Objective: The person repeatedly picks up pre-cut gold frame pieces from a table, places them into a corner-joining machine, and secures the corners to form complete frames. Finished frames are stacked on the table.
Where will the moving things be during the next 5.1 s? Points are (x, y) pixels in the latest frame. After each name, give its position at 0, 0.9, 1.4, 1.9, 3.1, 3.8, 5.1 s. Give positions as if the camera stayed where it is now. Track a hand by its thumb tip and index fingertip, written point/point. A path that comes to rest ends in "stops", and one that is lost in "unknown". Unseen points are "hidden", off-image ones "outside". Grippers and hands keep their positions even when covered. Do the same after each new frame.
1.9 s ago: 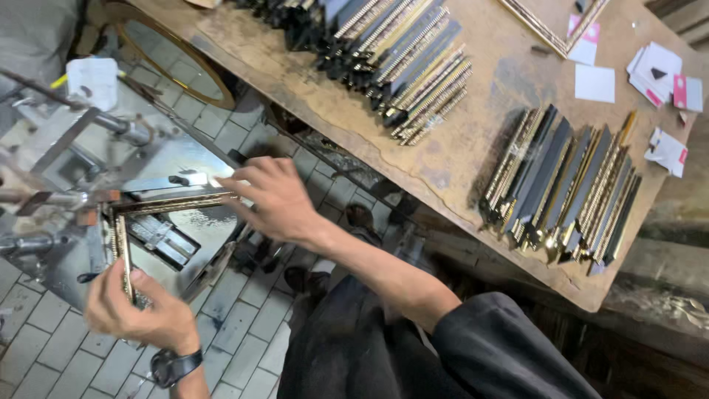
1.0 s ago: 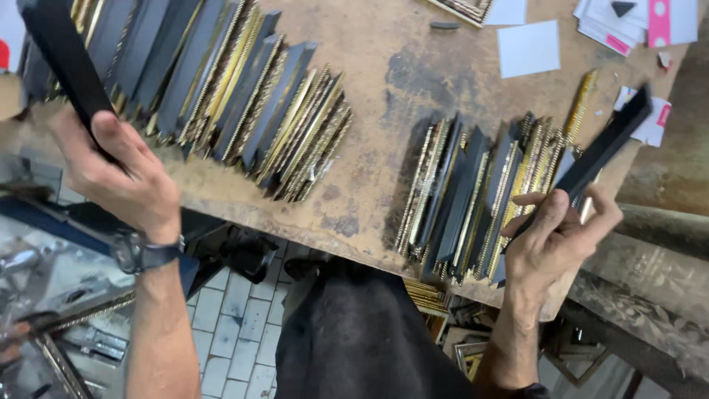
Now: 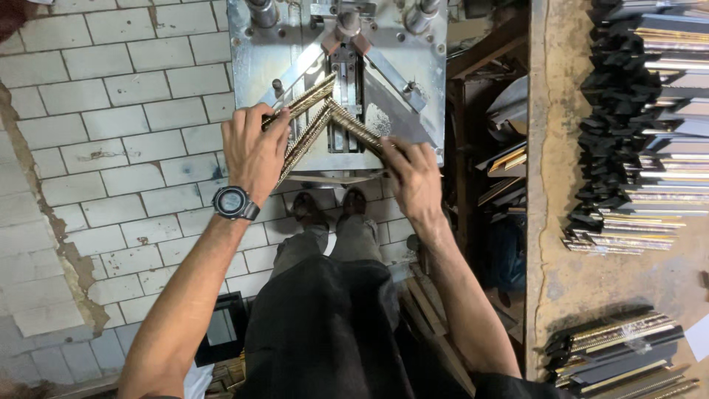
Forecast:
L-shaped gold frame half: (329, 110) (330, 98) (330, 98) (362, 159) hidden hidden hidden
long gold frame strip: (301, 102) (313, 74) (311, 84) (300, 96) hidden hidden hidden
short gold frame strip: (363, 133) (374, 73) (370, 82) (369, 88) hidden hidden hidden
rectangular gold picture frame: hidden hidden hidden hidden (339, 118) (338, 138) (339, 154)
left hand: (286, 121)/(286, 104) (312, 95)/(311, 81) (312, 85)/(309, 75) (358, 147)/(356, 120) (312, 85)/(307, 71) (315, 92)/(313, 84) (336, 120)/(325, 79)
right hand: (391, 156)/(388, 134) (383, 99)/(383, 82) (382, 87)/(383, 76) (390, 121)/(385, 97) (377, 88)/(380, 71) (377, 97)/(378, 78) (380, 167)/(396, 165)

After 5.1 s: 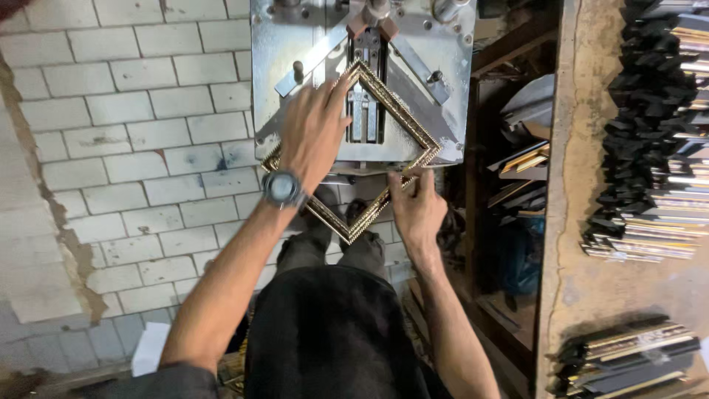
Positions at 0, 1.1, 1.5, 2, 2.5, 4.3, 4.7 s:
rectangular gold picture frame: (352, 152) (356, 121) (354, 106) (306, 167) outside outside hidden
long gold frame strip: hidden hidden hidden hidden hidden (389, 129) (352, 49)
short gold frame strip: hidden hidden hidden hidden hidden (682, 372) (706, 322)
left hand: (351, 117)/(342, 76) (326, 79)/(303, 40) (326, 87)/(305, 47) (263, 189)/(228, 195) (528, 158)/(532, 133) (371, 151)/(368, 132) (346, 79)/(339, 65)
right hand: (393, 166)/(409, 164) (395, 83)/(399, 68) (392, 85)/(395, 67) (341, 177)/(340, 147) (631, 227)/(642, 218) (656, 368)/(674, 369) (690, 307)/(705, 305)

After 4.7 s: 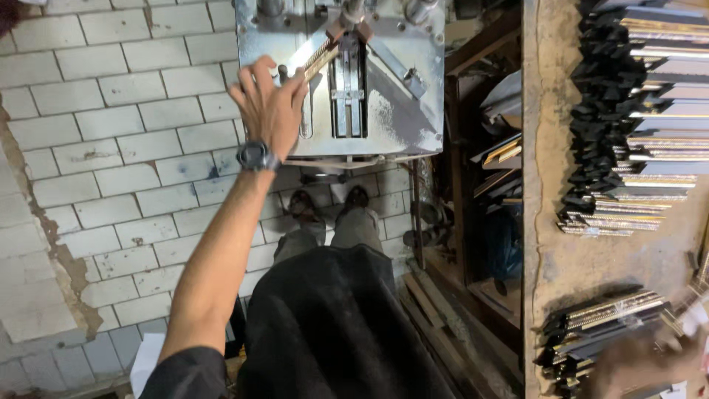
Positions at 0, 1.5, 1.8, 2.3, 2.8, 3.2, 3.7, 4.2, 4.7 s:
long gold frame strip: (315, 67) (313, 71) (315, 71) (315, 74) (313, 70) (316, 74) (311, 81) (344, 114) (343, 113)
short gold frame strip: (681, 316) (368, 94) (368, 94) (368, 96) (363, 77) (365, 95) (355, 98) (330, 96) (320, 92)
left hand: (311, 95)/(302, 83) (313, 82)/(309, 69) (314, 84)/(310, 69) (314, 85)/(310, 72) (313, 86)/(305, 77) (312, 89)/(308, 80) (312, 91)/(304, 89) (356, 149)/(348, 133) (642, 129)/(659, 100)
right hand: (665, 302)/(680, 299) (382, 91)/(375, 69) (383, 91)/(377, 71) (383, 96)/(376, 78) (375, 90)/(382, 84) (373, 95)/(377, 87) (377, 99)/(379, 87) (475, 178)/(489, 167) (650, 339)/(662, 350)

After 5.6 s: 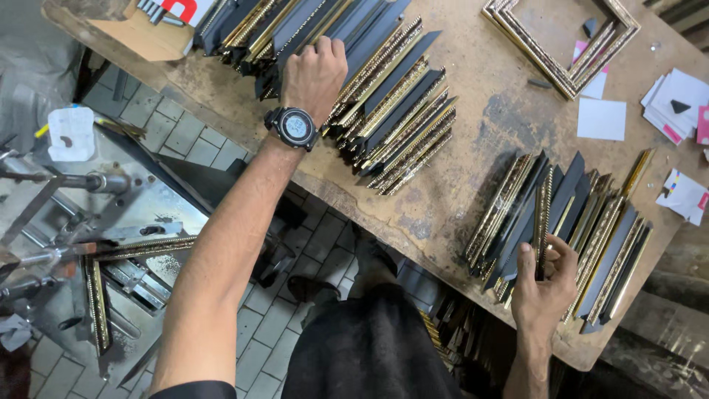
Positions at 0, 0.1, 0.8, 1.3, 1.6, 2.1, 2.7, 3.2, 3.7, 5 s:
short gold frame strip: (144, 248) (144, 248) (144, 248) (141, 218) (181, 251) (180, 279) (180, 279) (180, 279) (180, 279) hidden
long gold frame strip: (338, 31) (340, 34) (166, 251) (54, 364) (88, 301) (93, 280) (95, 274) (99, 280) (83, 285) hidden
short gold frame strip: (543, 219) (546, 224) (431, 223) (89, 286) (135, 281) (126, 239) (128, 236) (123, 248) (118, 244) hidden
left hand: (331, 63)/(329, 59) (334, 61)/(332, 61) (180, 293)/(177, 276) outside (99, 320)/(85, 315) (106, 294)/(89, 288) (106, 286)/(93, 281) (117, 295)/(105, 290) (114, 293)/(91, 291) (108, 288)/(91, 280)
right hand: (526, 244)/(546, 239) (529, 249)/(551, 242) (444, 254)/(444, 227) (138, 281)/(99, 283) (184, 286)/(156, 282) (148, 243)/(133, 234) (148, 238)/(135, 231) (151, 255)/(137, 249) (142, 253)/(132, 243) (153, 236)/(139, 231)

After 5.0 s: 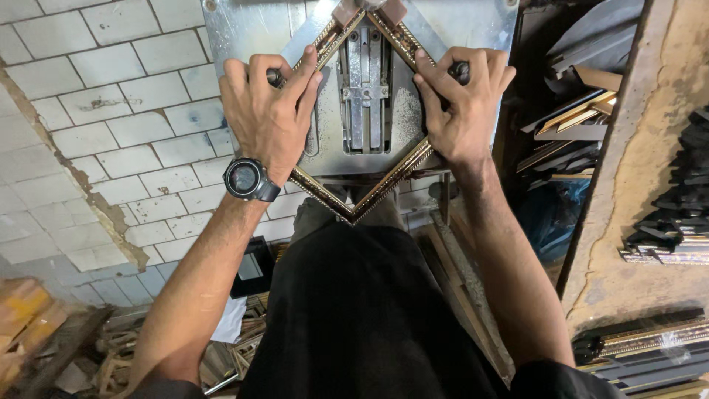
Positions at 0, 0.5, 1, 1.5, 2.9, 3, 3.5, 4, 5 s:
rectangular gold picture frame: (358, 116) (351, 150) (349, 140) (314, 209) (357, 127) (359, 122) (357, 169) (387, 51) outside
left hand: (313, 81)/(313, 54) (315, 69)/(309, 45) (319, 108)/(317, 94) (289, 200)/(222, 187) (325, 74)/(320, 56) (327, 70)/(321, 49) (323, 88)/(320, 67) (299, 1)/outside (596, 313)/(606, 286)
right hand: (419, 80)/(419, 60) (430, 77)/(432, 56) (418, 105)/(420, 92) (405, 145)/(385, 104) (420, 79)/(424, 56) (416, 76)/(422, 53) (420, 91)/(421, 63) (425, 24)/outside outside

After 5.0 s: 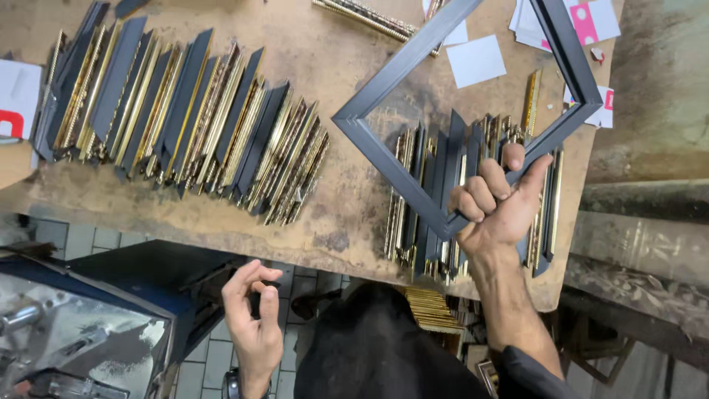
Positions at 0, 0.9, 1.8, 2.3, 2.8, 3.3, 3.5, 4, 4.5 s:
rectangular gold picture frame: (471, 105) outside (508, 37) hidden hidden hidden hidden hidden hidden
long gold frame strip: hidden (263, 73) (290, 136) outside outside outside outside outside outside
short gold frame strip: hidden hidden (542, 181) (424, 183) (27, 276) (7, 251) (25, 250) (21, 265) outside
left hand: (271, 283)/(255, 262) (286, 122)/(265, 114) (272, 170)/(262, 149) (23, 372)/outside outside outside outside outside (2, 314)/outside
right hand: (553, 159)/(515, 170) (420, 20)/outside (528, 207)/(537, 204) (423, 198)/(427, 185) (66, 273)/(30, 266) (46, 249)/(15, 246) (55, 247)/(30, 241) (56, 261)/(31, 258) (37, 260)/(11, 253)

